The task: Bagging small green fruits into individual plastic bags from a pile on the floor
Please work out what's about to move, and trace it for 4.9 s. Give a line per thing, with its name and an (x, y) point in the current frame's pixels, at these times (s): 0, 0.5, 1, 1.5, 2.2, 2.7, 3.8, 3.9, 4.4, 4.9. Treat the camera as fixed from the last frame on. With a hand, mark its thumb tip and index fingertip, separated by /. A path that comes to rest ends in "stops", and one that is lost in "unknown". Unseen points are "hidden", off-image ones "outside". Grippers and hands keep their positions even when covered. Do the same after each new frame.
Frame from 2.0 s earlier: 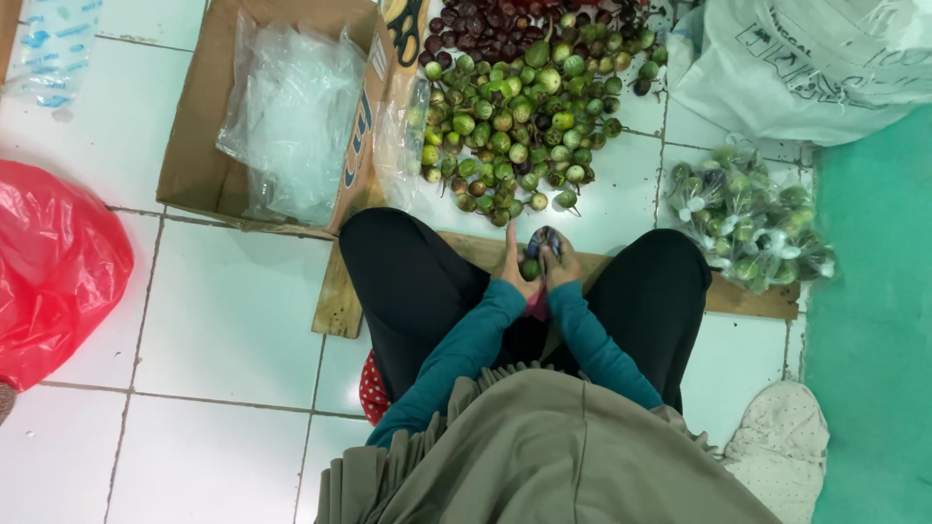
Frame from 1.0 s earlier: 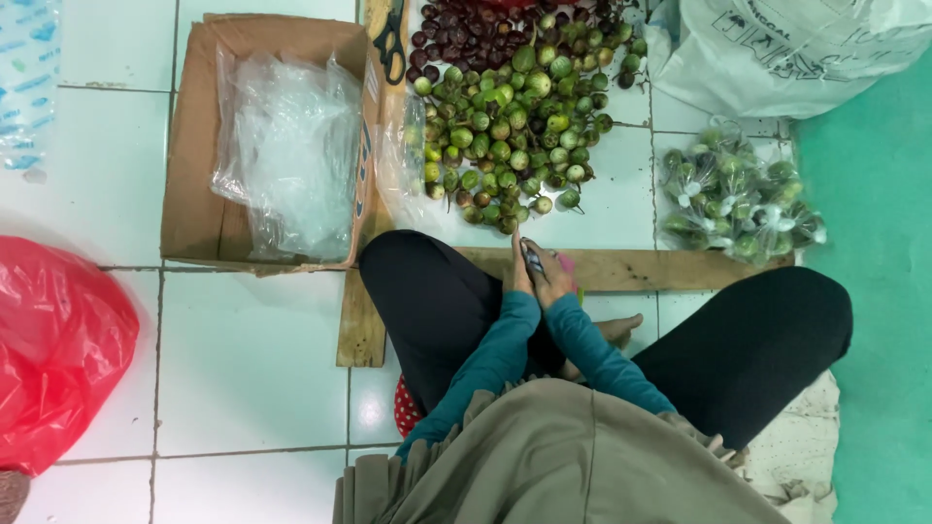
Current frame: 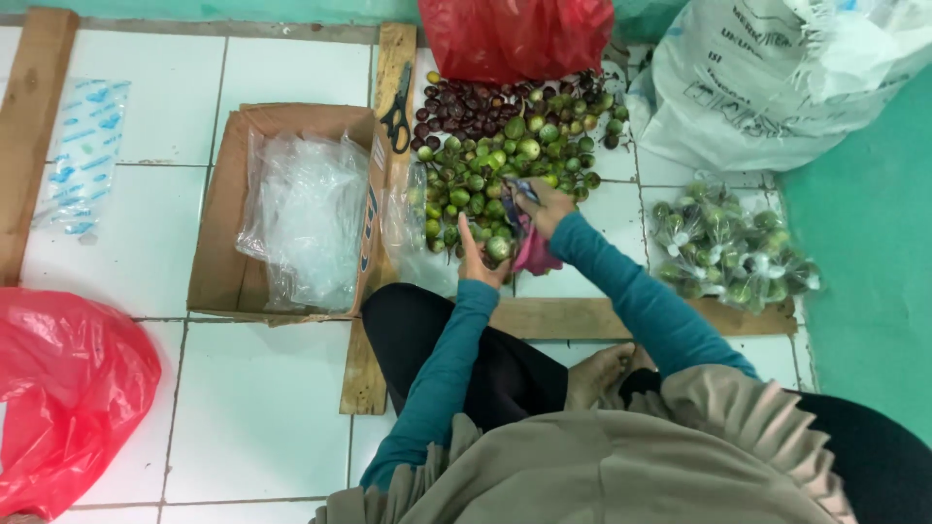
pink and dark patterned cloth: (532, 237) (616, 255) (620, 263) (601, 272) (596, 245) (584, 267) (574, 271) (577, 278) (575, 271) (573, 271)
small round green fruit: (498, 249) (608, 223) (616, 241) (591, 260) (583, 227) (574, 251) (568, 251) (567, 251) (543, 244) (543, 247)
left hand: (509, 245)/(466, 212) (628, 223)/(584, 179) (619, 257)/(611, 202) (601, 266)/(585, 215) (591, 233)/(533, 193) (583, 252)/(539, 213) (567, 224)/(551, 225) (586, 233)/(560, 224) (547, 243)/(519, 232) (532, 245)/(519, 236)
right hand: (514, 198)/(513, 185) (606, 199)/(601, 190) (629, 220)/(620, 214) (599, 236)/(591, 230) (597, 197)/(596, 189) (582, 227)/(587, 217) (564, 248)/(555, 235) (569, 240)/(563, 231) (572, 243)/(565, 225) (566, 246)/(571, 244)

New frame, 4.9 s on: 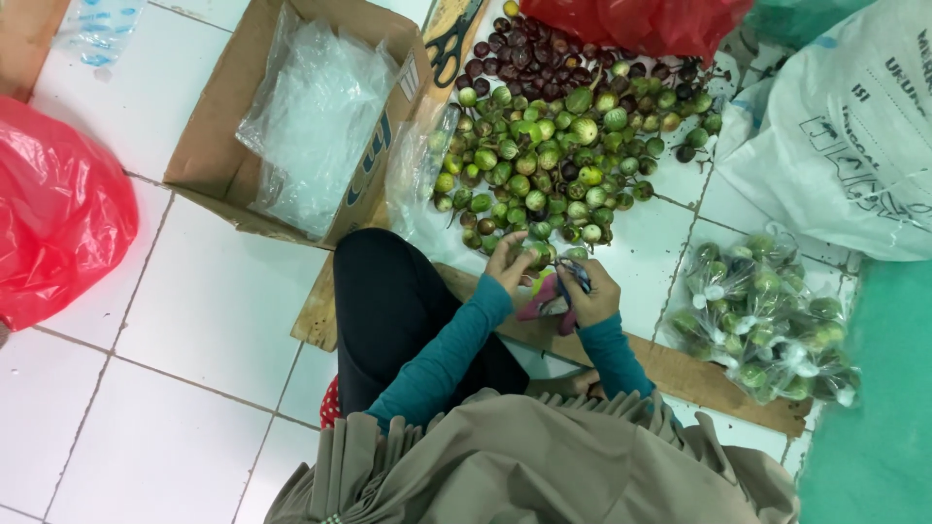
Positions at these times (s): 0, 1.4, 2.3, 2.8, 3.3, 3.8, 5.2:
pink and dark patterned cloth: (555, 294) (583, 300) (589, 320) (621, 305) (612, 306) (607, 304) (612, 287)
small clear plastic bag: (425, 167) (541, 251) (528, 272) (501, 252) (510, 240) (515, 239) (502, 247)
small round green fruit: (537, 255) (566, 252) hidden hidden hidden hidden hidden
left hand: (530, 247)/(522, 232) (543, 265)/(547, 265) (558, 300)/(560, 302) (521, 275)/(533, 270) (536, 266)/(532, 270) (532, 251)/(519, 248) (571, 223)/(586, 216)
right hand: (559, 265)/(565, 265) (612, 268)/(614, 269) (584, 285)/(590, 277) (649, 267)/(645, 273) (631, 271)/(631, 272) (625, 271)/(626, 270) (643, 271)/(642, 269)

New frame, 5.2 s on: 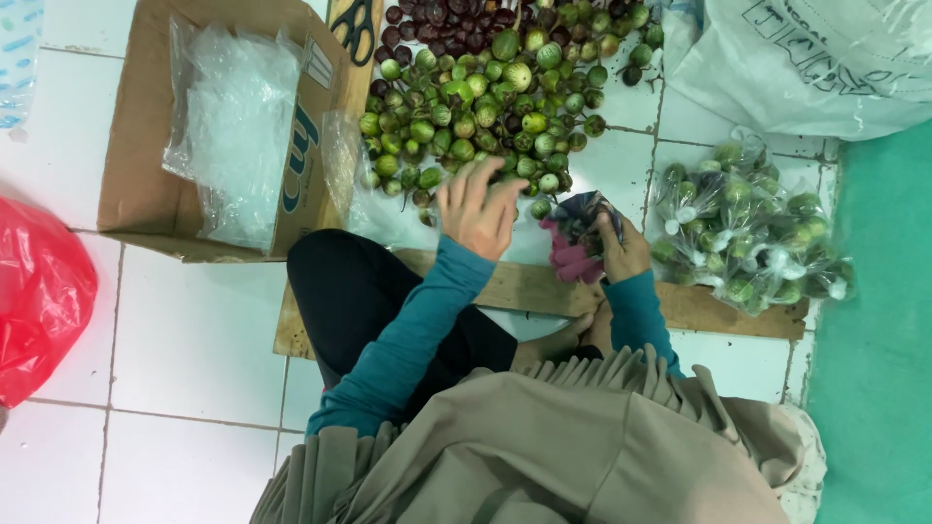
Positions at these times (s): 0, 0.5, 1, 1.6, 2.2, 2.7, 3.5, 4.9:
pink and dark patterned cloth: (578, 237) (592, 236) (603, 242) (597, 244) (601, 248) (573, 249) (571, 237) (544, 263)
small clear plastic bag: (444, 226) (434, 257) (432, 281) (384, 155) (460, 144) stops
small round green fruit: (540, 208) (540, 208) (540, 208) (540, 208) (546, 228) (551, 244) (556, 260) (526, 266)
left hand: (508, 184)/(520, 174) (549, 196)/(563, 190) (434, 275)/(436, 226) (424, 188)/(426, 189) (551, 223)/(557, 217) (551, 253)/(541, 200) (551, 248)/(549, 234) (547, 265)/(508, 211)
right hand: (603, 214)/(606, 211) (635, 216)/(632, 211) (648, 218)/(647, 211) (643, 217)/(638, 209) (647, 228)/(646, 217) (588, 238)/(588, 220) (575, 254)/(571, 232) (542, 257)/(541, 242)

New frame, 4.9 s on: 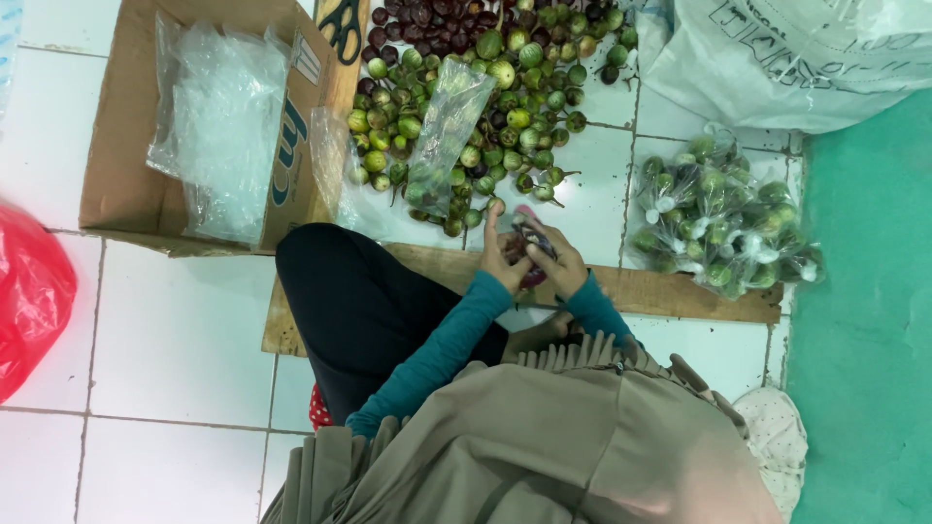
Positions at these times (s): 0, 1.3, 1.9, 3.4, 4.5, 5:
pink and dark patterned cloth: (532, 247) (526, 245) (520, 250) (552, 260) (550, 271) (557, 223)
small clear plastic bag: (447, 135) (447, 135) (447, 135) (472, 127) (459, 151) (487, 184)
small round green fruit: (514, 250) hidden hidden (535, 222) (527, 231) (517, 173)
left hand: (535, 249)/(495, 198) (524, 239)/(501, 207) (519, 260)/(496, 205) (461, 100)/(474, 67) (468, 104)/(474, 98) (495, 194)/(502, 192)
right hand: (530, 240)/(529, 227) (519, 249)/(509, 231) (519, 247)/(514, 240) (561, 231)/(557, 224) (550, 238)/(550, 235) (544, 186)/(550, 175)

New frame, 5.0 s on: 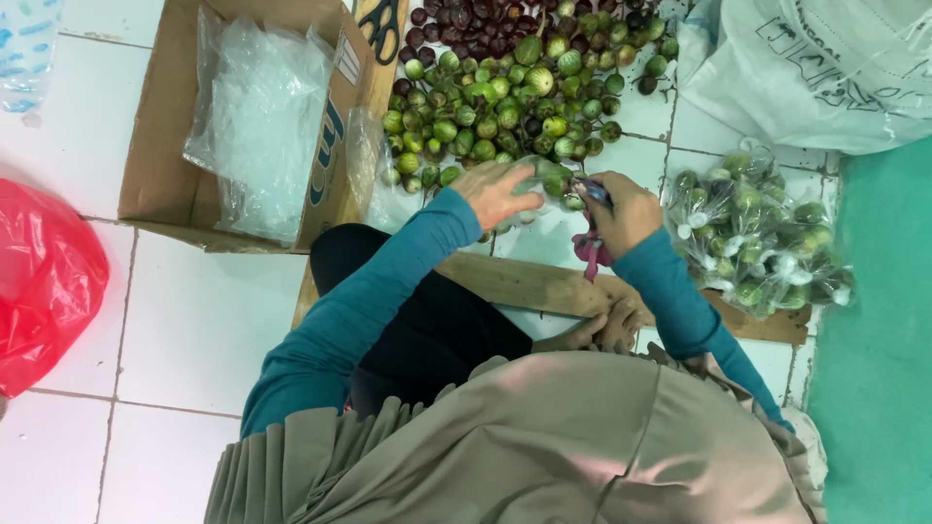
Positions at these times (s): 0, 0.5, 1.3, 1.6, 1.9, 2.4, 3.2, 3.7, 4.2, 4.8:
pink and dark patterned cloth: (593, 233) (572, 241) (636, 273) (632, 278) (604, 278) (595, 272) (584, 267) (574, 280) (551, 294) (552, 290)
small clear plastic bag: (521, 189) (499, 205) (469, 182) stops
small round green fruit: (574, 201) (574, 201) (574, 201) (572, 211) (535, 242) (540, 267) (550, 270) (556, 272) hidden hidden
left hand: (529, 199)/(537, 198) (502, 213)/(520, 210) (461, 197)/(465, 186) (509, 249)/(518, 235) (528, 267)/(518, 246) (541, 277)/(532, 254) (543, 271)/(543, 260) (553, 283)/(549, 268) (551, 287)/(545, 295) (549, 291)/(543, 305)
right hand: (582, 194)/(588, 184) (573, 192)/(570, 176) (581, 228)/(589, 204) (580, 243)/(579, 229) (535, 271)/(540, 263) (561, 258)/(550, 238) (536, 268)/(528, 252) (595, 245)/(582, 244) (565, 247)/(564, 264) (550, 253)/(552, 271)

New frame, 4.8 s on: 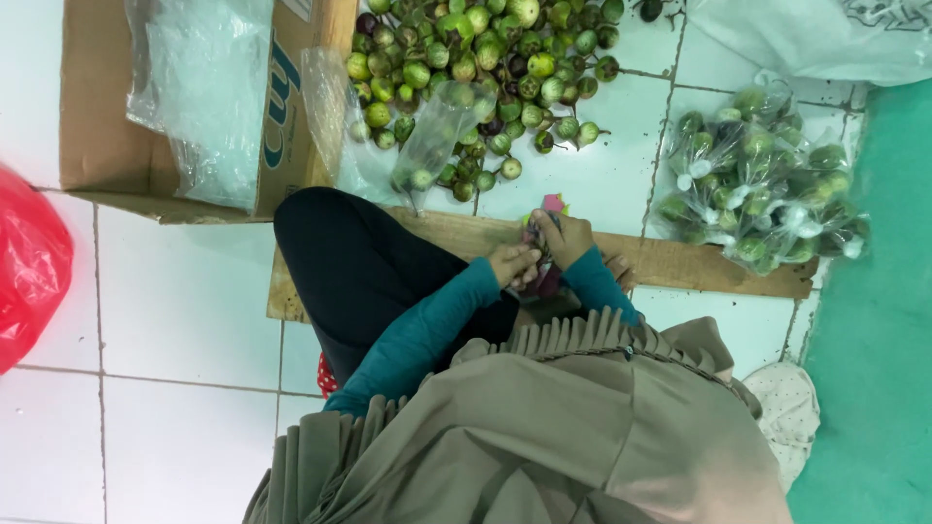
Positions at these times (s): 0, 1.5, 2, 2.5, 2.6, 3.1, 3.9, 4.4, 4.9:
small round green fruit: hidden (538, 238) (539, 243) hidden hidden hidden (528, 250) (529, 249) (515, 236)
left hand: (539, 252)/(532, 267) (552, 246)/(549, 220) (530, 234)/(527, 233) (542, 251)/(532, 231) (544, 252)/(529, 231) (520, 228)/(513, 218) (533, 239)/(530, 236) (525, 236)/(527, 236) (512, 229)/(512, 216)
right hand: (538, 211)/(541, 230) (563, 204)/(556, 188) (563, 205)/(555, 223) (544, 215)/(536, 206) (546, 214)/(540, 203) (522, 234)/(521, 210) (532, 226)/(534, 223) (530, 229)/(537, 227) (561, 217)/(582, 185)

